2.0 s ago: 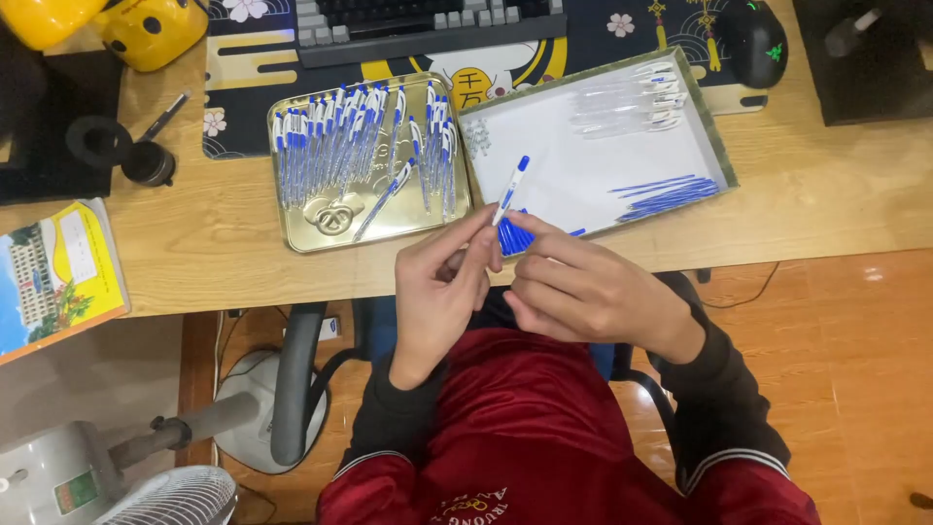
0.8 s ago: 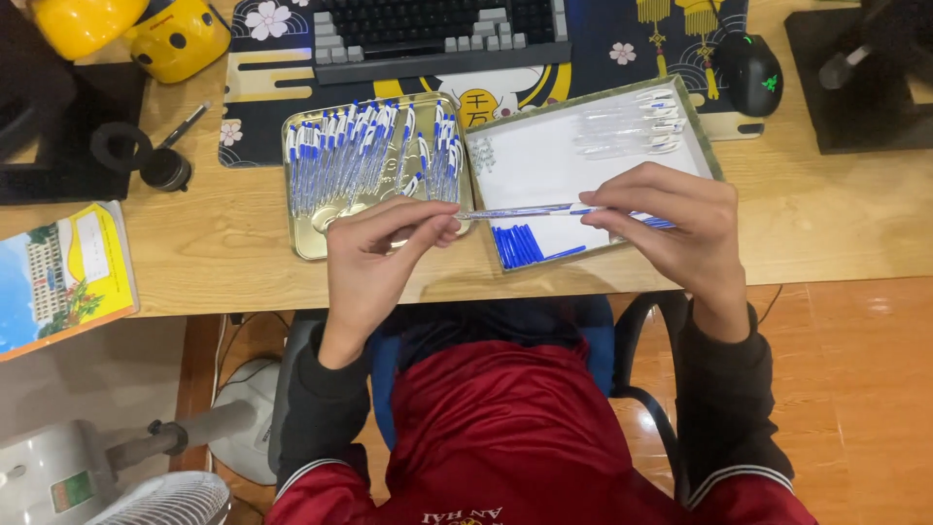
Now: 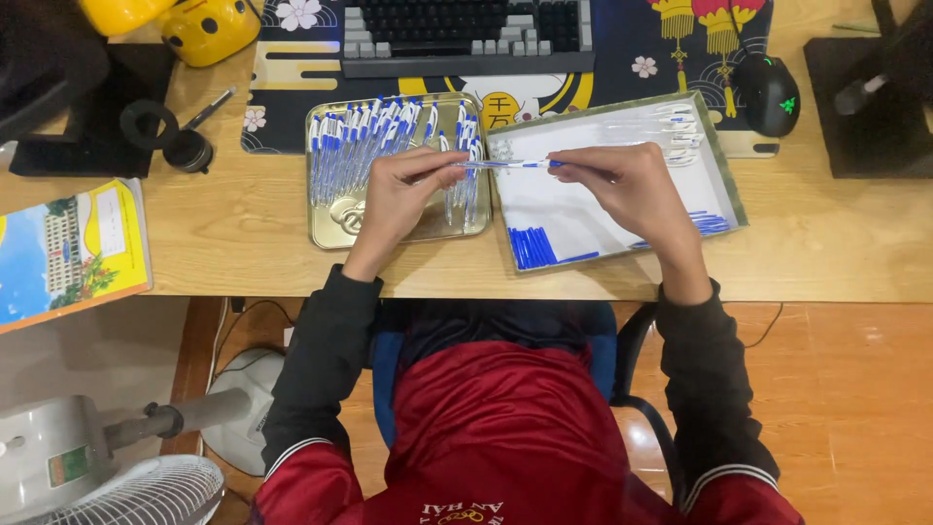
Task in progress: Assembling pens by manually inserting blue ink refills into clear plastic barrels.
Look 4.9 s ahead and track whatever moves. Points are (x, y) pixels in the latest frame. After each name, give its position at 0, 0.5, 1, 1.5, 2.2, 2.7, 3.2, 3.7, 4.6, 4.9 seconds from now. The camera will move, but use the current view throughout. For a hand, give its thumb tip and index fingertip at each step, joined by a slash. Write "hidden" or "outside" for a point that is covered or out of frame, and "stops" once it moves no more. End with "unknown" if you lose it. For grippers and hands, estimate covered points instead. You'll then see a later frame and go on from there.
clear pen barrel with white clip: (500, 165) (487, 154) (481, 142) (487, 143) (499, 182) (496, 187) (496, 183) (476, 152) (456, 130) (488, 149)
blue pen plunger: hidden (564, 149) (560, 199) (549, 245) hidden hidden hidden hidden hidden hidden
blue ink refill: hidden hidden hidden hidden hidden hidden hidden (570, 165) (670, 216) hidden
left hand: (462, 170)/(468, 153) (446, 156)/(455, 155) (441, 148)/(448, 145) (446, 151)/(453, 147) (466, 176)/(472, 164) (469, 181)/(476, 162) (467, 179)/(474, 160) (449, 158)/(449, 138) (430, 139)/(435, 126) (454, 157)/(457, 140)
right hand: (563, 170)/(550, 154) (584, 157)/(576, 141) (572, 208)/(560, 194) (551, 260)/(553, 256) (550, 203)/(540, 185) (542, 214)/(536, 205) (543, 207)/(540, 203) (606, 183)/(601, 174) (708, 199)/(694, 181) (595, 194)/(591, 149)

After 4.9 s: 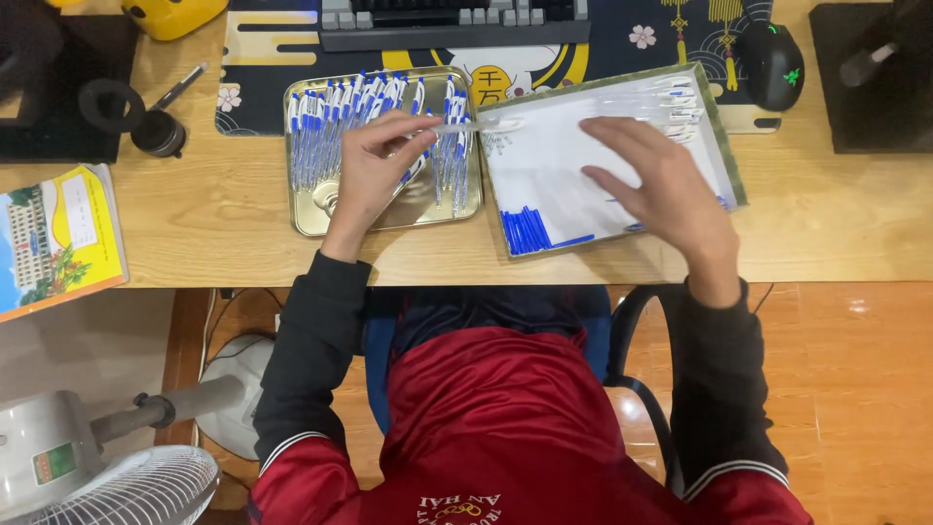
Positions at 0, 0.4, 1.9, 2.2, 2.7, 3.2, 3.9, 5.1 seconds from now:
clear pen barrel with white clip: (472, 127) (492, 155) hidden hidden hidden hidden hidden hidden
clear pen barrel with white clip: (399, 185) hidden (461, 139) (479, 156) (478, 157) (480, 169) (471, 164) (454, 160)
blue pen plunger: hidden hidden (498, 109) (514, 129) (508, 126) (511, 137) hidden (528, 226)
left hand: (436, 136)/(439, 118) (458, 160)/(461, 138) (446, 150)/(464, 143) (465, 172)/(479, 158) (464, 172)/(478, 163) (470, 190)/(484, 175) (463, 161)/(479, 157) (444, 155)/(461, 156)
right hand: (586, 174)/(581, 125) (539, 162)/(531, 159) (535, 152)/(527, 119) (490, 181)/(479, 165) (475, 210)/(471, 205) (467, 214)/(470, 205) (526, 157)/(514, 146) (532, 223)/(533, 222)

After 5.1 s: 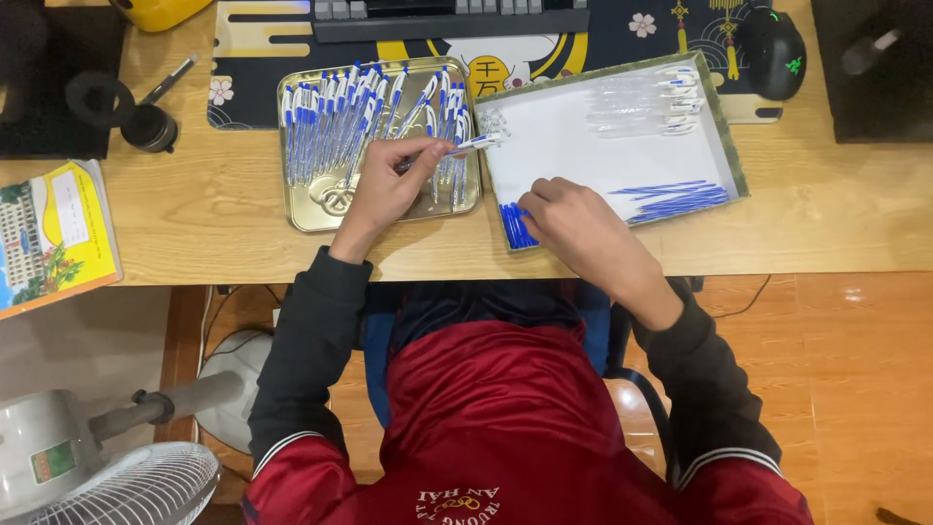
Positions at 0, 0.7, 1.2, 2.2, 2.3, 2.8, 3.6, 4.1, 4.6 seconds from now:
clear pen barrel with white clip: (450, 152) (456, 155) (464, 175) (465, 147) (464, 144) (447, 126) (448, 126) (449, 132) (459, 146)
blue ink refill: hidden hidden hidden (554, 163) (558, 159) (553, 149) (663, 176) stops
left hand: (441, 147)/(458, 148) (447, 151)/(464, 154) (473, 182)/(476, 147) (452, 154)/(457, 136) (451, 151)/(456, 132) (440, 135)/(442, 116) (439, 132)/(442, 120) (436, 136)/(441, 122) (453, 154)/(461, 136)
right hand: (530, 215)/(531, 215) (525, 192)/(513, 175) (520, 191)/(507, 180) (548, 168)/(544, 160) (548, 165)/(544, 156) (551, 155)/(549, 145) (639, 159)/(636, 145) (529, 161)/(519, 140) (501, 168)/(487, 142)

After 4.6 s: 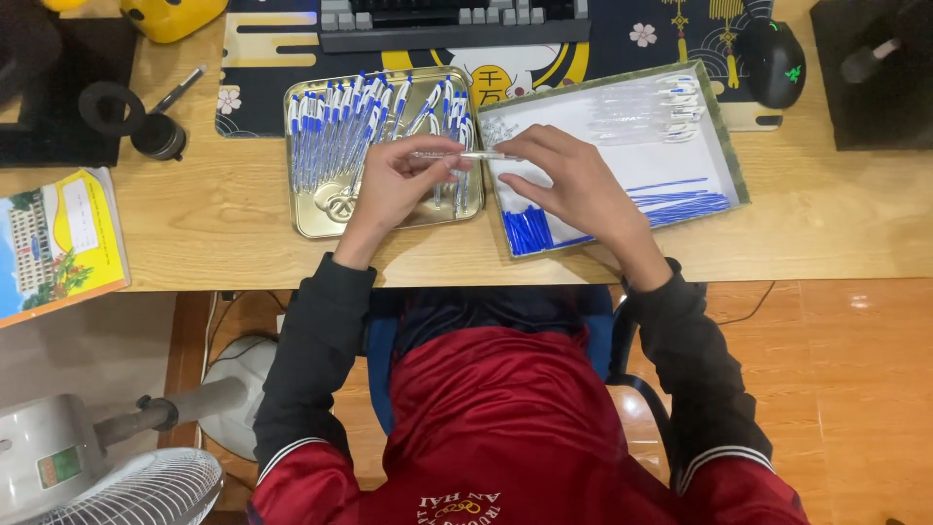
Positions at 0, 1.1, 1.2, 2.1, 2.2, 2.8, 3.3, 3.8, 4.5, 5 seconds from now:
clear pen barrel with white clip: (464, 155) (656, 97) (653, 95) (647, 95) (648, 95) hidden hidden hidden hidden hidden
clear pen barrel with white clip: hidden hidden hidden (418, 165) (415, 165) (458, 175) (479, 173) (497, 150) stops
blue pen plunger: hidden hidden hidden (439, 132) (441, 132) hidden hidden (552, 127) (532, 100) (534, 105)
left hand: (458, 162)/(465, 145) (436, 137)/(454, 136) (435, 140)/(453, 136) (431, 158)/(422, 152) (431, 157)/(418, 153) (475, 180)/(478, 160) (476, 183)/(479, 165) (467, 178)/(472, 154) (469, 179)/(472, 164) (472, 181)/(474, 169)
right hand: (505, 176)/(491, 151) (692, 96)/(692, 84) (689, 96)/(691, 82) (692, 90)/(692, 72) (693, 87)/(689, 70) (505, 183)/(493, 169) (521, 163)/(507, 151) (550, 135)/(540, 122) (498, 184)/(500, 188) (498, 184)/(502, 190)

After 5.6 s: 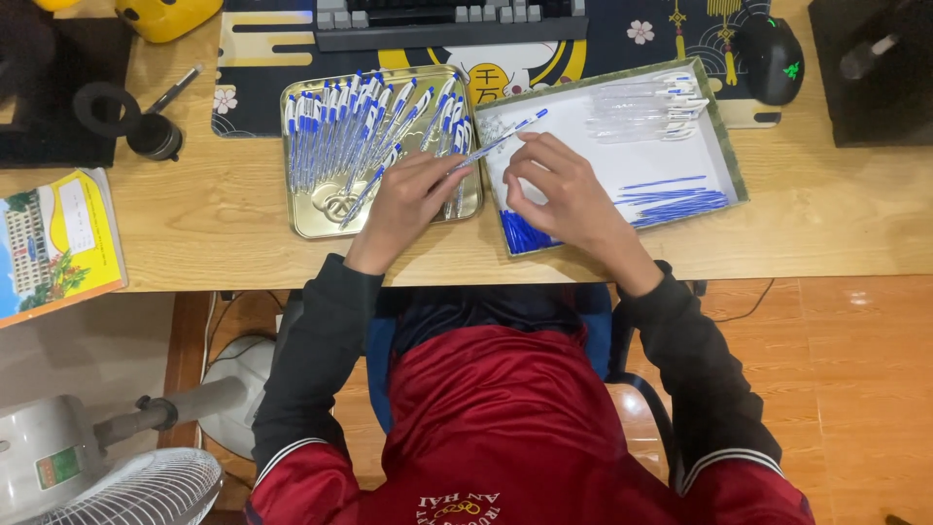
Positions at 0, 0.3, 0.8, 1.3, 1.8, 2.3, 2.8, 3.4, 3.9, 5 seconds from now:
clear pen barrel with white clip: (488, 147) (494, 148) (505, 154) (507, 152) (491, 145) (496, 147) (497, 147) (500, 167) (497, 168) (487, 145)
blue pen plunger: (539, 114) (544, 120) (551, 131) (559, 143) (593, 115) (538, 216) (537, 220) hidden hidden hidden
left hand: (465, 175)/(470, 162) (460, 167)/(468, 154) (465, 170)/(473, 162) (459, 168)/(474, 162) (453, 158)/(463, 175) (457, 158)/(469, 169) (459, 162)/(471, 168) (468, 171)/(478, 161) (469, 171)/(479, 160) (459, 155)/(466, 143)
right hand: (506, 177)/(508, 183) (539, 140)/(527, 128) (556, 155)/(544, 143) (569, 144)/(555, 140) (601, 130)/(599, 109) (537, 215)/(530, 203) (534, 212)/(530, 208) (546, 181)/(532, 161) (547, 186)/(541, 176) (601, 155)/(599, 146)

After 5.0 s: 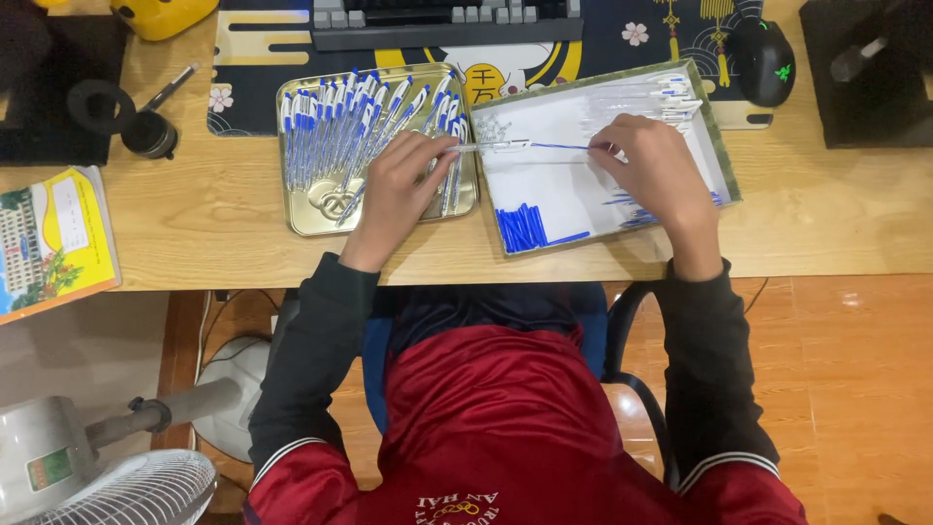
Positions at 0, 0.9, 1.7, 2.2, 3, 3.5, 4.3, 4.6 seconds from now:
clear pen barrel with white clip: (483, 146) (451, 130) (447, 128) (447, 128) (457, 130) (482, 156) (640, 96) (634, 97)
blue ink refill: (571, 146) (571, 136) (637, 173) stops
left hand: (455, 156)/(462, 144) (430, 143)/(438, 129) (427, 142)/(431, 123) (427, 140)/(435, 127) (431, 144)/(440, 129) (459, 164)/(471, 152) (447, 154)/(457, 145) (444, 155)/(453, 145)
right hand: (595, 156)/(594, 147) (615, 147)/(612, 139) (648, 159)/(643, 153) (545, 162)/(543, 145) (523, 155)/(503, 136) (514, 164)/(504, 149) (675, 100)/(676, 86) (673, 105)/(670, 84)

